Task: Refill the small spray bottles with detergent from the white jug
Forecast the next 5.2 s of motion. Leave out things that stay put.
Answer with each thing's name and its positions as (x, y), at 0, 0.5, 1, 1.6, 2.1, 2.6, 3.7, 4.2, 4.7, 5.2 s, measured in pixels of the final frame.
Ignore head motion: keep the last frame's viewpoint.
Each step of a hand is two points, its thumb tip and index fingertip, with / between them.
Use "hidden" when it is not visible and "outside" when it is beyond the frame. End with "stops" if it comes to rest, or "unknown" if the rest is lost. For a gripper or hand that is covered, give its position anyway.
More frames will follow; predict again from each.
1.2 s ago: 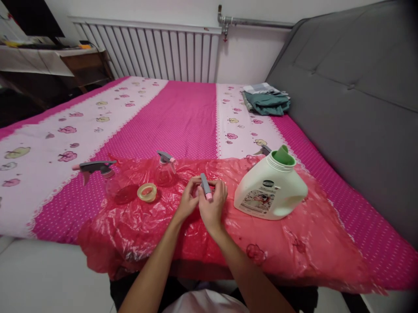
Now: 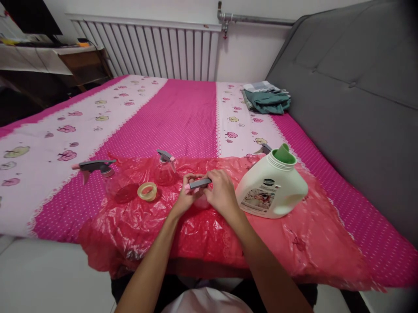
left hand: (205, 190)/(196, 177) (204, 190)/(195, 179) (204, 190)/(197, 180) (205, 190)/(203, 183) (204, 188)/(205, 182) (202, 188)/(200, 182) (206, 187)/(207, 183) (209, 196)/(206, 181) (203, 189)/(205, 180) (206, 187)/(209, 183)
right hand: (205, 187)/(202, 182) (204, 184)/(206, 180) (205, 185)/(207, 182) (200, 186)/(208, 183) (209, 187)/(205, 181) (207, 188)/(203, 183) (209, 183)/(207, 169) (207, 186)/(206, 180) (206, 185)/(208, 181) (218, 180)/(205, 170)

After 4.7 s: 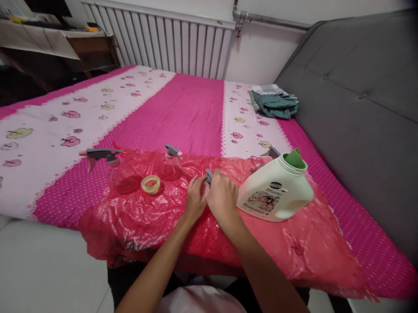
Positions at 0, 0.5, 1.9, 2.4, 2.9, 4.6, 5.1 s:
left hand: (207, 186)/(209, 177) (211, 184)/(213, 181) (213, 196)/(210, 179) (214, 197)/(211, 183) (214, 196)/(211, 179) (215, 196)/(213, 191) unknown
right hand: (211, 182)/(213, 178) (224, 179)/(211, 167) (209, 182)/(208, 173) (214, 184)/(207, 182) (206, 186)/(201, 174) (208, 183)/(208, 178) (206, 185)/(212, 176)

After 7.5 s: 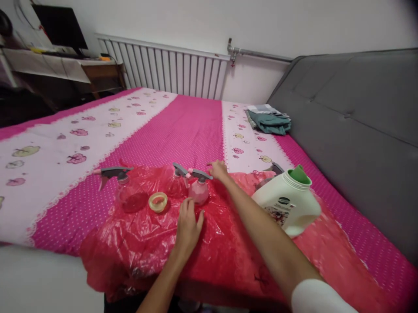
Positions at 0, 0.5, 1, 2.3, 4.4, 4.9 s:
empty pink spray bottle: (180, 183) (180, 183) (180, 183) (180, 183) (163, 179) (173, 177)
left hand: (200, 209)/(200, 201) (205, 195)/(193, 182) (204, 195)/(196, 181) (205, 193)/(195, 177) unknown
right hand: (204, 169)/(209, 165) (196, 176)/(200, 172) unknown

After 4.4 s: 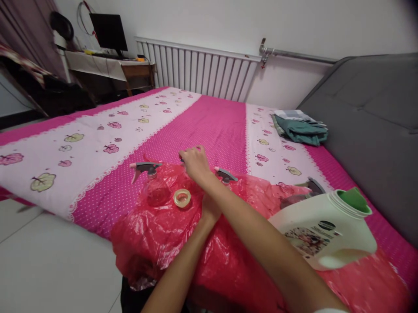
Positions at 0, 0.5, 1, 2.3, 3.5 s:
empty pink spray bottle: (187, 177) (196, 175) stops
yellow jug cap: (182, 198) (182, 198) (182, 198) (223, 214) (237, 226)
right hand: (183, 160)/(182, 158) (179, 157)/(181, 151) (251, 213)/(246, 201) outside/(378, 303) (348, 239)/(345, 230)

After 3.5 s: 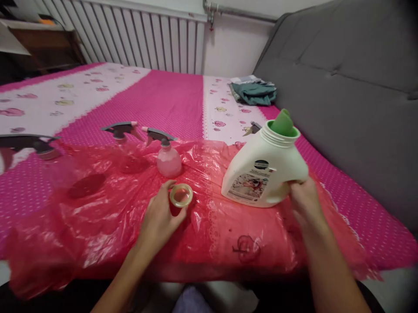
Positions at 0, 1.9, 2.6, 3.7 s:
yellow jug cap: (181, 196) (204, 156) (208, 159) (208, 159)
white detergent jug: (265, 170) (312, 181) (307, 178) (294, 178)
gray-green spray bottle: (252, 135) (252, 135) (257, 154) (173, 191)
gray spray head with green collar: (254, 128) (254, 128) (260, 128) (178, 161)
left hand: (185, 203)/(176, 183) (207, 161)/(203, 158) (261, 150)/(250, 143) (199, 183)/(206, 176)
right hand: (280, 175)/(281, 168) (328, 183)/(330, 181) (332, 187)/(327, 183) (225, 215)/(241, 182)

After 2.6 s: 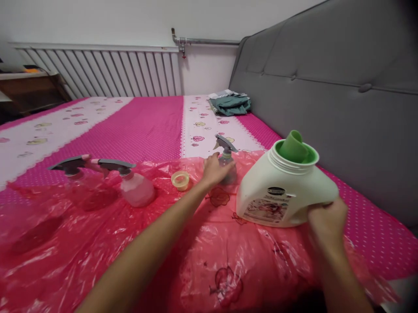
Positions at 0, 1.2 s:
white detergent jug: (284, 188) (246, 204)
gray-green spray bottle: (227, 170) (50, 269)
gray spray head with green collar: (225, 143) (123, 204)
left hand: (235, 163)/(224, 157) (137, 228)/(157, 213)
right hand: (308, 197)/(306, 191) (183, 259)/(205, 210)

